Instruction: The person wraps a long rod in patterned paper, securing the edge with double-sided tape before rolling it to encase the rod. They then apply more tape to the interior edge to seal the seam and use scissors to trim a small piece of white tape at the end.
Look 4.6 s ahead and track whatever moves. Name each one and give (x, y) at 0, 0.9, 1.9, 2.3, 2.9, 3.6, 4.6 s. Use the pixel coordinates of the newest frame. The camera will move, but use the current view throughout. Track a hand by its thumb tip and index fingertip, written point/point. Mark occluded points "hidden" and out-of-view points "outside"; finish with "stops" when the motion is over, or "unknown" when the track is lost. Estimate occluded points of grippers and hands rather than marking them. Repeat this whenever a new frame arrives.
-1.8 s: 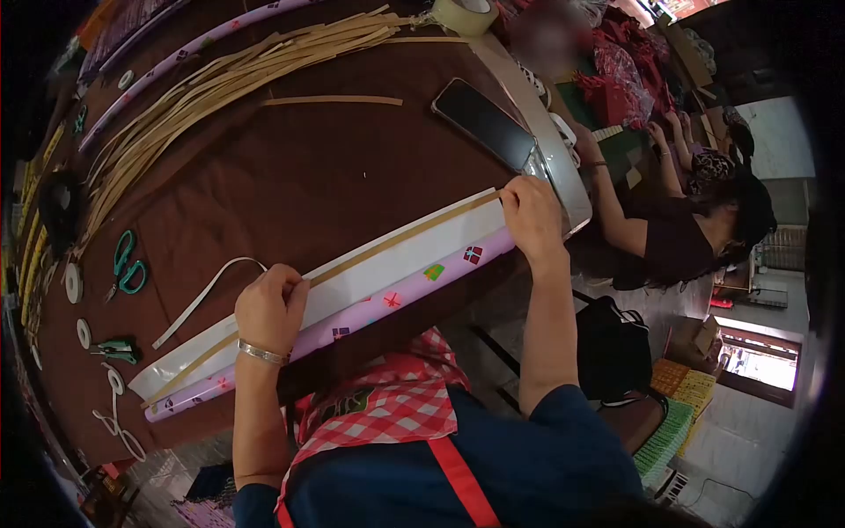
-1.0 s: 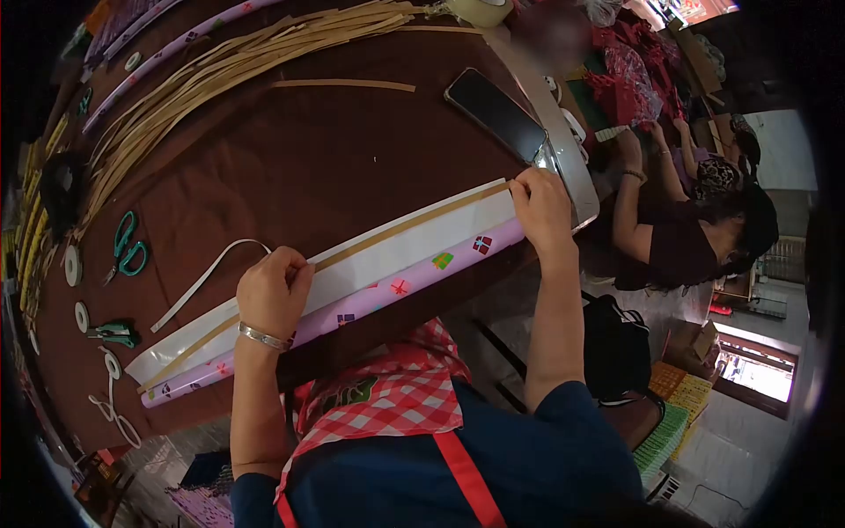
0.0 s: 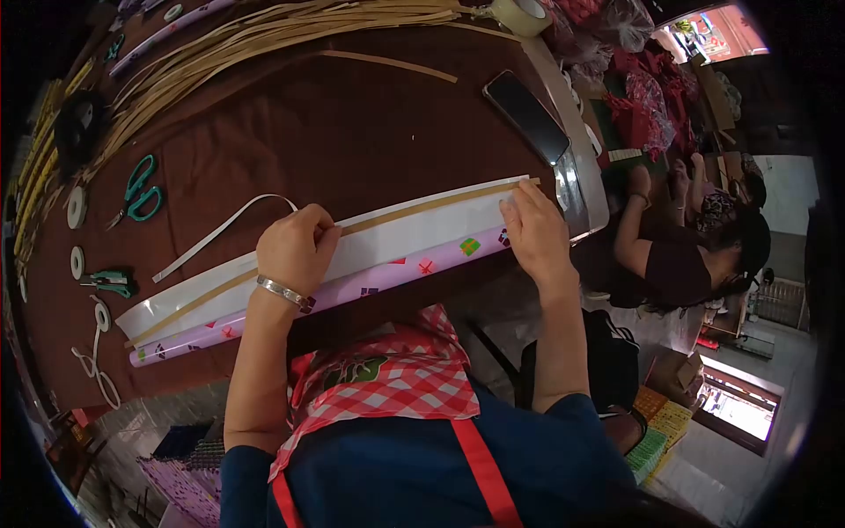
purple patterned wrapping paper roll: (376, 272) (343, 285) (317, 292) (306, 294) (287, 295) (297, 295) (286, 307)
long flat tan strip: (370, 223) (343, 230) (312, 239) (290, 249) (269, 259) (277, 256) (271, 281)
white tape backing strip: (234, 216) (234, 216) (234, 208) (217, 198) (98, 315) (93, 335) (91, 336)
left hand: (331, 231)/(324, 231) (333, 227)/(324, 228) (278, 227)/(264, 240) (234, 219)/(227, 224) (83, 323)/(89, 324) (247, 287)/(236, 279) (122, 331)/(119, 327)
right hand: (506, 206)/(517, 196) (377, 279)/(386, 234) (377, 277)/(389, 233) (379, 274)/(387, 232) (381, 286)/(392, 250) (377, 293)/(395, 257) (398, 286)/(408, 255)

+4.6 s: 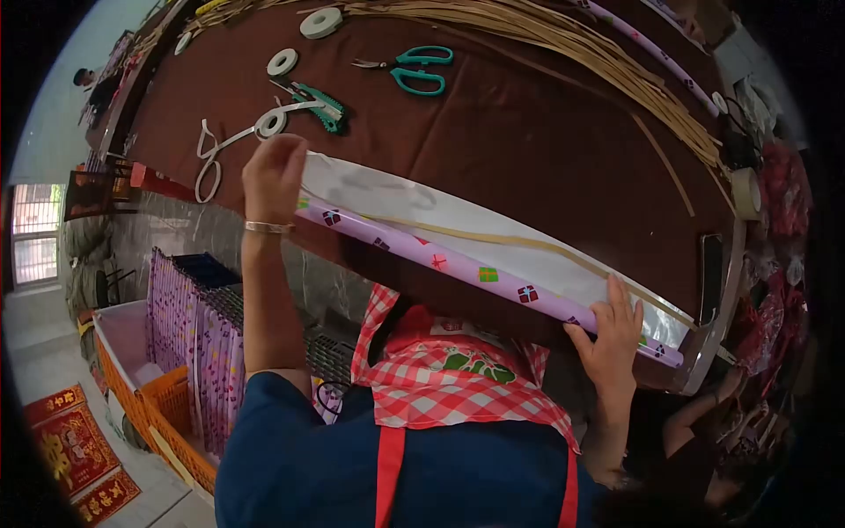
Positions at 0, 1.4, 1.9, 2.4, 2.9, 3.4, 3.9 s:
purple patterned wrapping paper roll: (469, 267) (490, 275) (498, 278) (506, 283) (504, 284) (498, 281) hidden
long flat tan strip: (475, 238) (504, 236) (519, 236) (534, 240) (529, 237) (521, 235) (515, 232)
white tape backing strip: (280, 121) (276, 119) (266, 138) stops
left hand: (304, 149)/(303, 143) (291, 150)/(277, 146) (426, 223)/(428, 218) (424, 212)/(425, 199) (431, 196)/(424, 191) (424, 194)/(410, 190) (424, 192)/(411, 188)

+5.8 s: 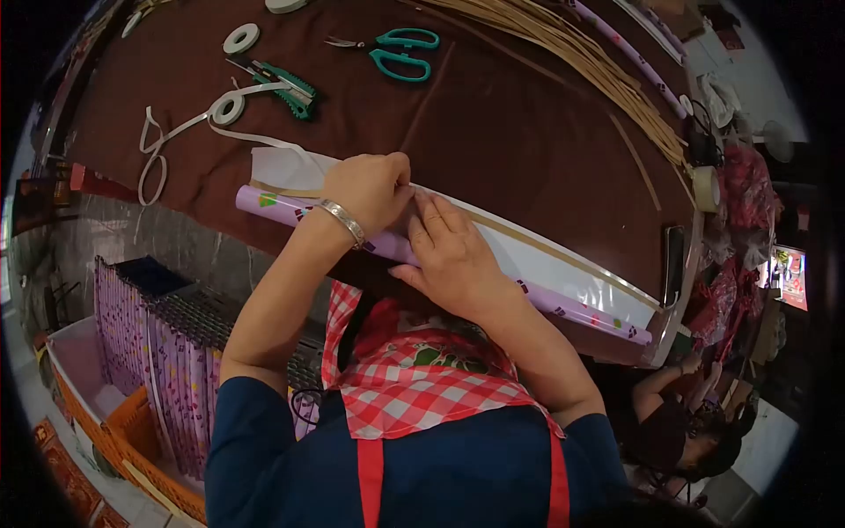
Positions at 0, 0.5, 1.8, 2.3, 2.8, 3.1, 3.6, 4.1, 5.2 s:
purple patterned wrapping paper roll: (422, 253) (423, 252) (398, 240) stops
long flat tan strip: (442, 203) (438, 203) (403, 190) stops
white tape backing strip: (222, 131) (222, 131) (208, 121) (168, 138) (156, 121) stops
left hand: (404, 186)/(396, 181) (361, 183)/(343, 182) (215, 134)/(209, 137) (169, 139)/(171, 145) (143, 125)/(131, 120) (255, 142)/(248, 149) (245, 145)/(249, 150) (254, 147)/(253, 149) (258, 147)/(252, 149)

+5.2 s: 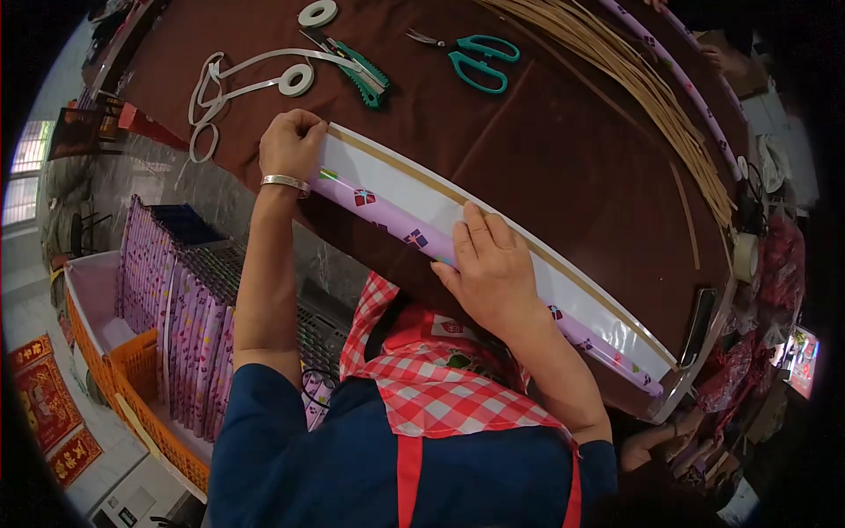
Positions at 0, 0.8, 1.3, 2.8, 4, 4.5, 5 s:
purple patterned wrapping paper roll: (446, 247) (452, 249) (450, 246) (578, 322) (519, 265) (519, 269) (506, 287)
long flat tan strip: (462, 201) (470, 207) (471, 204) (588, 282) (501, 253) stops
left hand: (321, 125)/(315, 126) (447, 268)/(459, 216) (379, 196)/(365, 147) (396, 226)/(407, 202) (444, 240)/(457, 225) (439, 242)/(457, 225) (433, 268)/(447, 241)
right hand: (444, 269)/(461, 225) (447, 263)/(462, 222) (444, 267)/(463, 225) (635, 372)/(659, 363) (572, 325)/(595, 316) (569, 322)/(596, 310) (561, 342)/(587, 330)

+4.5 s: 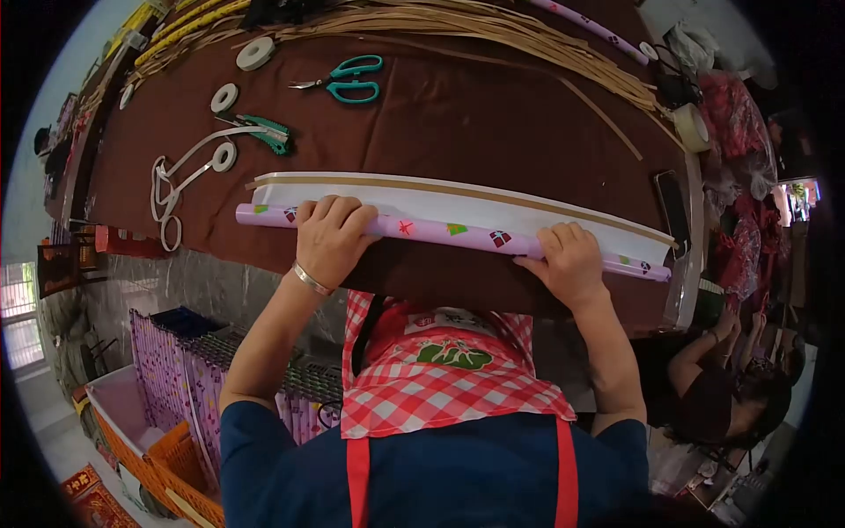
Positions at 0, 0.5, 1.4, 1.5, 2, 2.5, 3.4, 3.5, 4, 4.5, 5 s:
purple patterned wrapping paper roll: (446, 231) (442, 251) (419, 256) (421, 256) (421, 245) (433, 240) (516, 248) (518, 245) (548, 231) (535, 214) (503, 197)
left hand: (370, 238)/(372, 215) (374, 261)/(371, 232) (365, 272)/(361, 241) (362, 269)/(356, 238) (341, 253)/(326, 222) (286, 215)/(282, 214) (249, 187)/(249, 190) (249, 185)/(248, 187) (304, 178)/(299, 159) (429, 219)/(427, 169) (434, 199)/(435, 148)
right hand: (525, 261)/(542, 237) (524, 282)/(542, 259) (533, 274)/(545, 257) (533, 270)/(547, 255) (526, 271)/(549, 248) (532, 258)/(551, 246) (549, 220)/(557, 222) (552, 218)/(558, 218) (603, 206)/(603, 211) (470, 216)/(490, 213) (611, 196)/(613, 206)

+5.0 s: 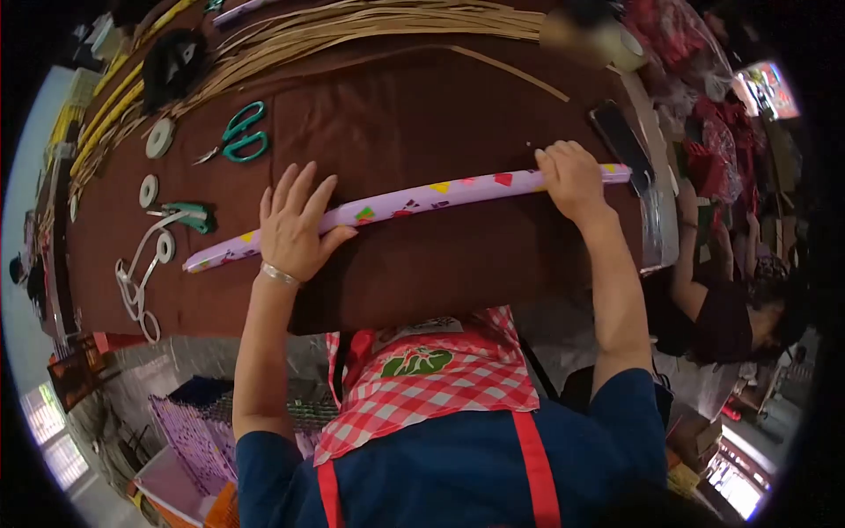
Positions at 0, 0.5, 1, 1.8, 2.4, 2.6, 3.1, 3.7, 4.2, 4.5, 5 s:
purple patterned wrapping paper roll: (416, 201) (356, 213) (343, 217) (325, 222) (327, 221) (327, 219) (332, 219) (334, 218) (340, 216) (347, 215) (353, 213)
left hand: (349, 228)/(331, 178) (256, 255)/(214, 226) (240, 258)/(193, 234) (278, 265)/(236, 243) (252, 274)/(239, 253) (279, 268)/(253, 243) (230, 242)/(214, 240) (236, 245)/(220, 242) (247, 242)/(236, 232) (286, 234)/(279, 227) (296, 234)/(278, 225)
right hand: (540, 155)/(547, 164) (544, 150)/(552, 161) (434, 205)/(442, 182) (392, 220)/(402, 198) unknown

